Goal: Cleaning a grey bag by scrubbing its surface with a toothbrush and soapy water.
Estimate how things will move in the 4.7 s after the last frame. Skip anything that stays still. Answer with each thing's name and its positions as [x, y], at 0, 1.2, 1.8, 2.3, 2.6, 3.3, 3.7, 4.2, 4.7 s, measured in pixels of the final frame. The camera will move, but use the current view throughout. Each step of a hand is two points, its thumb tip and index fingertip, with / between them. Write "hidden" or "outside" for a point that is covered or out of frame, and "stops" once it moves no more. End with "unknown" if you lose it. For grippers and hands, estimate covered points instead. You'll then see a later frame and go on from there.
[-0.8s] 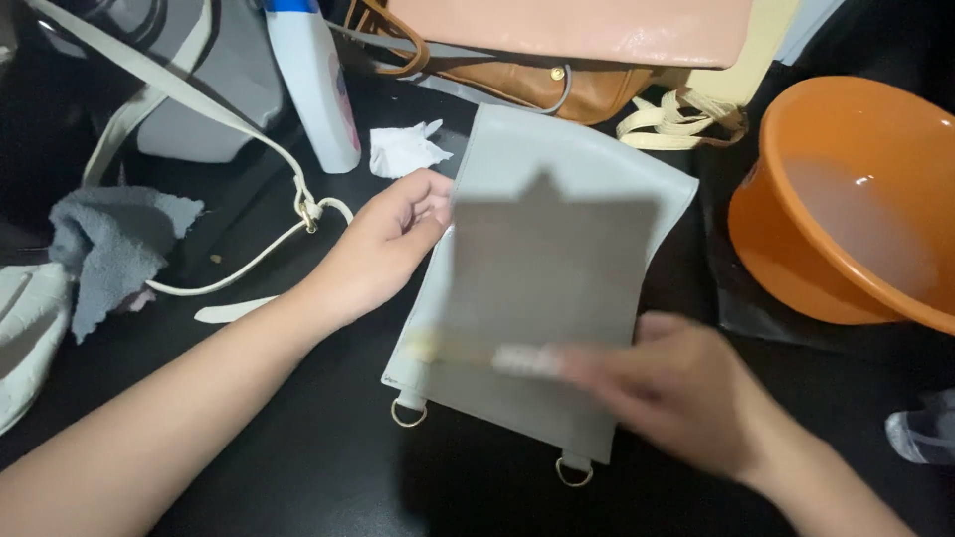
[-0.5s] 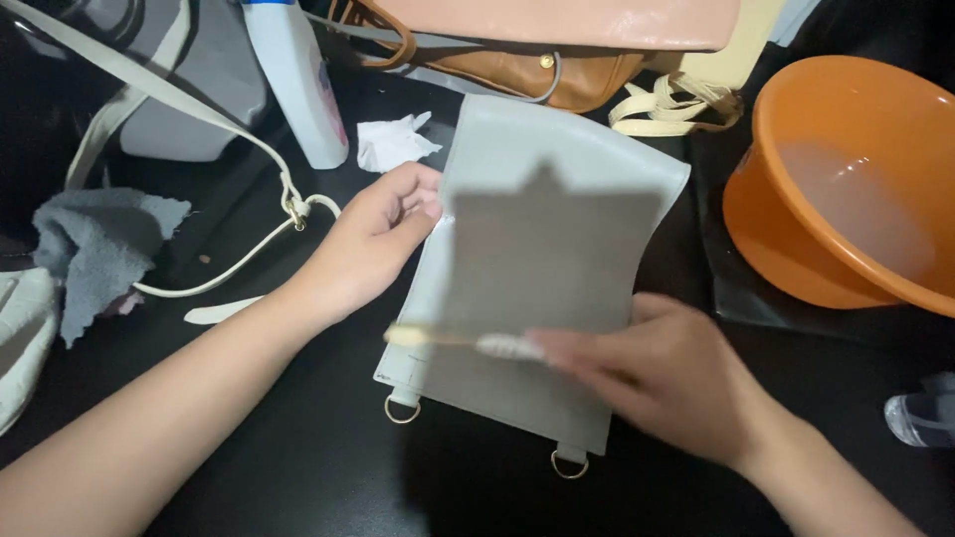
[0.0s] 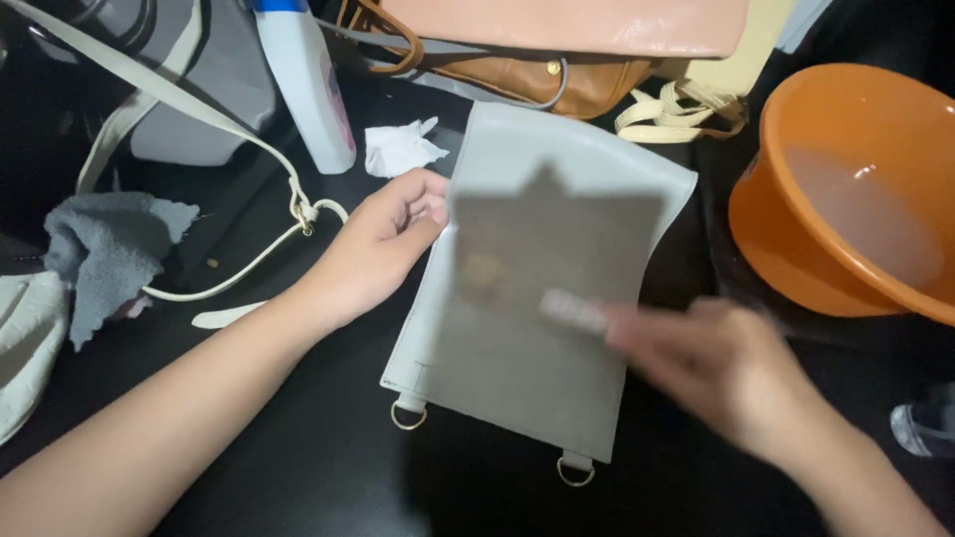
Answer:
white and yellow toothbrush: [573, 310] [658, 327] [673, 291] [599, 211] [596, 194] [558, 256] [637, 189] [607, 242] [638, 258]
left hand: [443, 210]/[458, 216] [443, 211]/[456, 219] [443, 210]/[456, 216] [436, 216]/[461, 153] [434, 218]/[464, 158] stops
right hand: [628, 357]/[594, 315] [714, 367]/[692, 343] [718, 339]/[715, 351] [668, 281]/[636, 226] [659, 269]/[623, 222] [635, 305]/[585, 269] [686, 276]/[657, 230] [683, 301]/[645, 256] [694, 303]/[677, 268]

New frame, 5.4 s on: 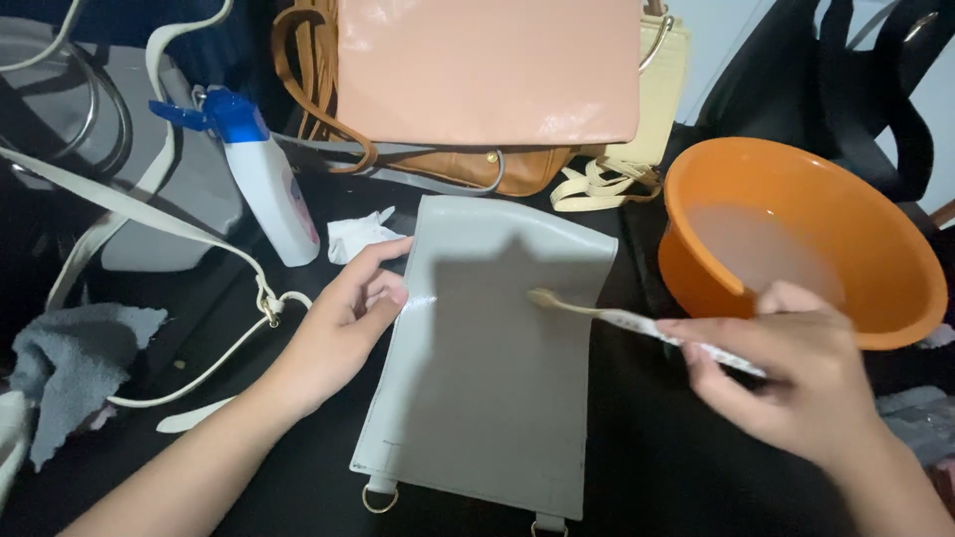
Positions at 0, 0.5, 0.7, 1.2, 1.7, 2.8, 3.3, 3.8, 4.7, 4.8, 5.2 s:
white and yellow toothbrush: [642, 325] [705, 291] [701, 298] [709, 281] [689, 282] [579, 284] [534, 359] [585, 306] [567, 333] [567, 338] [560, 329]
right hand: [694, 336]/[674, 319] [753, 315]/[738, 291] [756, 314]/[738, 293] [759, 313]/[742, 295] [743, 314]/[730, 293] [636, 356]/[603, 333] [601, 406]/[565, 362] [636, 364]/[606, 329] [616, 362]/[611, 349] [616, 360]/[608, 356] [615, 353]/[608, 333]

